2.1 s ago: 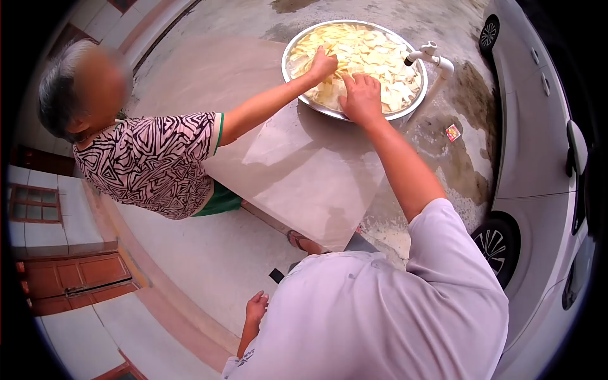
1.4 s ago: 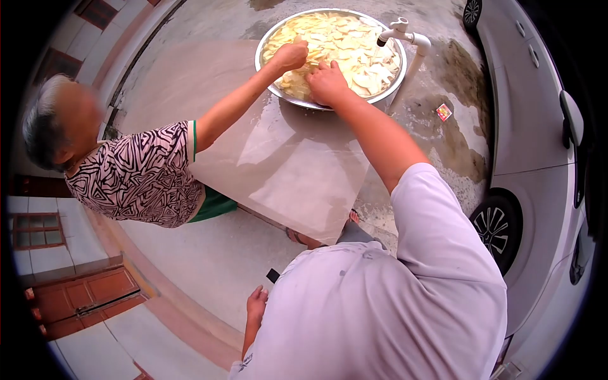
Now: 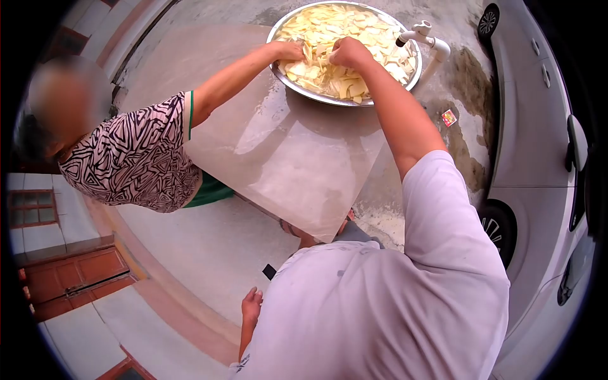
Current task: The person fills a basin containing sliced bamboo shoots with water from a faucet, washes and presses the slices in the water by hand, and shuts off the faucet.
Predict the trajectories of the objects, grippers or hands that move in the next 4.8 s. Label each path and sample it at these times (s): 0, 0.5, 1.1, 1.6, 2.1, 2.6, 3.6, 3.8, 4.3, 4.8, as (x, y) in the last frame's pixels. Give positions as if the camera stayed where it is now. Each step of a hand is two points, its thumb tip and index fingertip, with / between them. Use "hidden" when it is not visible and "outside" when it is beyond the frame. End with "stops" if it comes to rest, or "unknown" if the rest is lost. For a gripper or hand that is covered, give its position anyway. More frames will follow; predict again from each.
sliced bamboo shoots: (344, 50) (342, 48) (339, 47) (342, 48) (346, 47) (346, 45) (347, 46) (347, 45) (348, 41) (350, 39)
left hand: (262, 293)/(258, 288) (256, 285)/(252, 280) (256, 292)/(251, 286) (259, 290)/(255, 284) (259, 281)/(254, 275) (261, 286)/(257, 281) stops
right hand: (334, 60)/(335, 56) (329, 87)/(326, 82) (316, 78)/(317, 76) (332, 55)/(333, 49) (363, 54)/(358, 48) (349, 69)/(344, 64) (350, 71)/(351, 69) (348, 71)/(347, 69) (336, 63)/(339, 59) (324, 58)/(324, 54)

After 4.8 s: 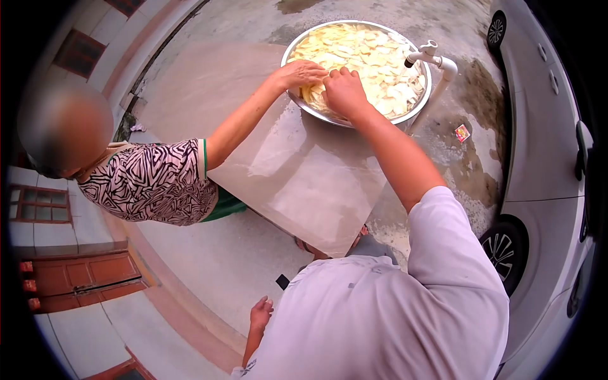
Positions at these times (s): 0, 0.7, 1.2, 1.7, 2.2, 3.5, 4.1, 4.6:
left hand: (270, 302)/(266, 297) (276, 297)/(272, 293) (281, 286)/(276, 283) (289, 278)/(283, 274) (287, 281)/(283, 276) (271, 303)/(270, 298) (275, 296)/(273, 291) (288, 284)/(285, 280)
right hand: (330, 91)/(330, 86) (300, 104)/(310, 87) (311, 102)/(322, 90) (334, 109)/(336, 100) (328, 97)/(330, 95) (339, 134)/(346, 125) (362, 114)/(370, 108) (364, 86)/(364, 83)

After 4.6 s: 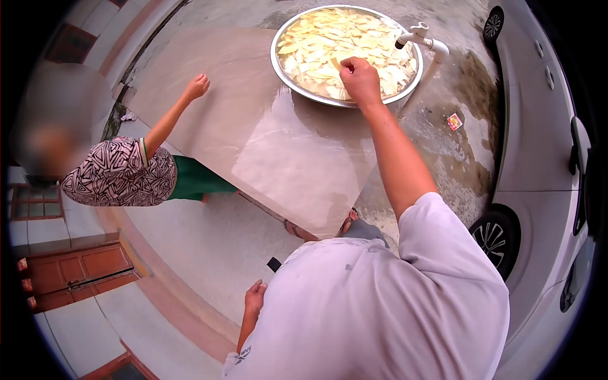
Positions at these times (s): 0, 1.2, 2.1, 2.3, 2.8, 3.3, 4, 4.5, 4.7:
left hand: (264, 285)/(262, 280) (265, 260)/(260, 258) (276, 255)/(272, 254) (275, 259)/(271, 257) (275, 256)/(270, 255) (277, 258)/(271, 255) (293, 190)/(285, 161) (289, 185)/(287, 171) (267, 213)/(263, 203)
right hand: (342, 69)/(342, 66) (331, 87)/(334, 71) (343, 64)/(354, 55) (343, 64)/(353, 56) (344, 66)/(354, 58) (332, 54)/(339, 42) (336, 61)/(351, 49) stops

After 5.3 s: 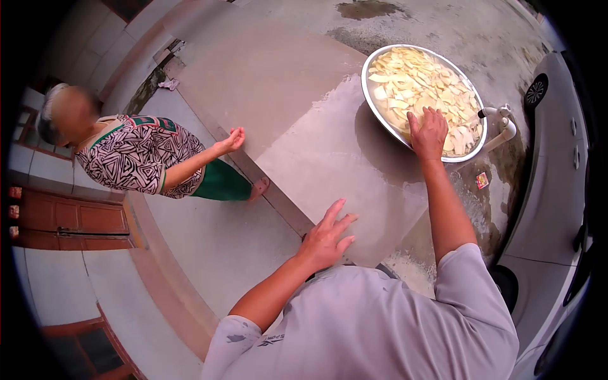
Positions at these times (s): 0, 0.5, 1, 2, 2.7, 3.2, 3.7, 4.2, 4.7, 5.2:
left hand: (354, 239)/(356, 218) (306, 255)/(302, 243) (304, 254)/(301, 241) (234, 194)/(208, 179) (220, 202)/(195, 197) (173, 209)/(156, 214) (233, 241)/(229, 231) (239, 237)/(237, 224) (253, 240)/(253, 226) (243, 238)/(240, 226)
right hand: (410, 115)/(426, 108) (414, 116)/(429, 108) (412, 114)/(427, 108) (412, 113)/(427, 108) (412, 114)/(427, 109) (416, 113)/(429, 108) (419, 115)/(435, 113) (423, 118)/(439, 120) stops

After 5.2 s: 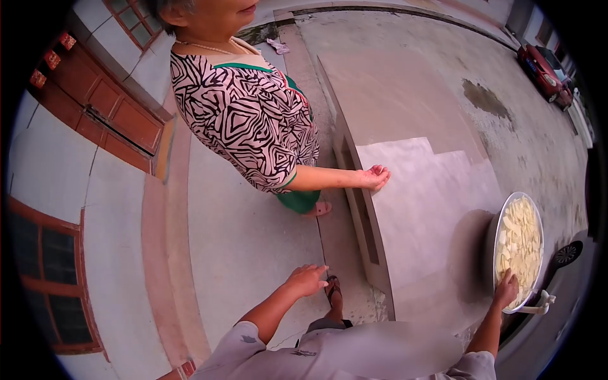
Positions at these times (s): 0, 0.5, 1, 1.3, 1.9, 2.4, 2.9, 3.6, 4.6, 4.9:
sliced bamboo shoots: (520, 249) (520, 249) (520, 249) (520, 262) (517, 252) (516, 248) (508, 258) stops
left hand: (325, 284)/(325, 267) (358, 325)/(363, 309) outside/(365, 373) outside/(373, 370) (376, 362)/(377, 347) (377, 357)/(379, 341) outside/(396, 376) outside outside outside/(400, 378)
right hand: (509, 270)/(514, 276) (503, 273)/(507, 275) (509, 303)/(509, 301) (505, 304)/(507, 301) (518, 294)/(518, 295) (523, 286)/(524, 283) (528, 318)/(527, 316) (529, 295)/(533, 289) (527, 290)/(529, 285) (522, 292)/(524, 286)

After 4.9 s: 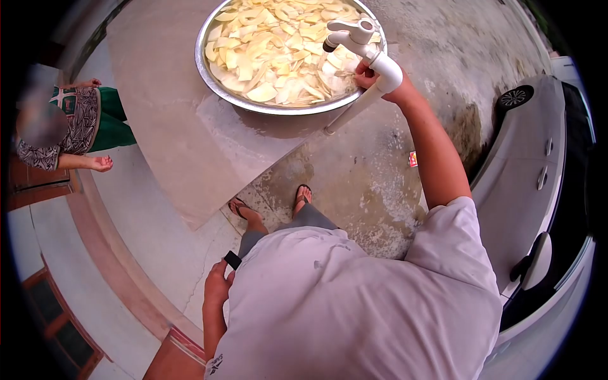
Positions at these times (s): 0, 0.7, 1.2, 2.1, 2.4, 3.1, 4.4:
left hand: (232, 274)/(227, 259) (234, 276)/(230, 266) (237, 280)/(234, 269) (239, 275)/(234, 266) (237, 277)/(232, 266) (236, 273)/(232, 259) (232, 267)/(226, 250)
right hand: (355, 79)/(360, 72) (352, 73)/(357, 65) (376, 70)/(374, 67) (385, 72)/(380, 58) (369, 66)/(375, 58) (389, 60)/(389, 49) (397, 104)/(397, 111)

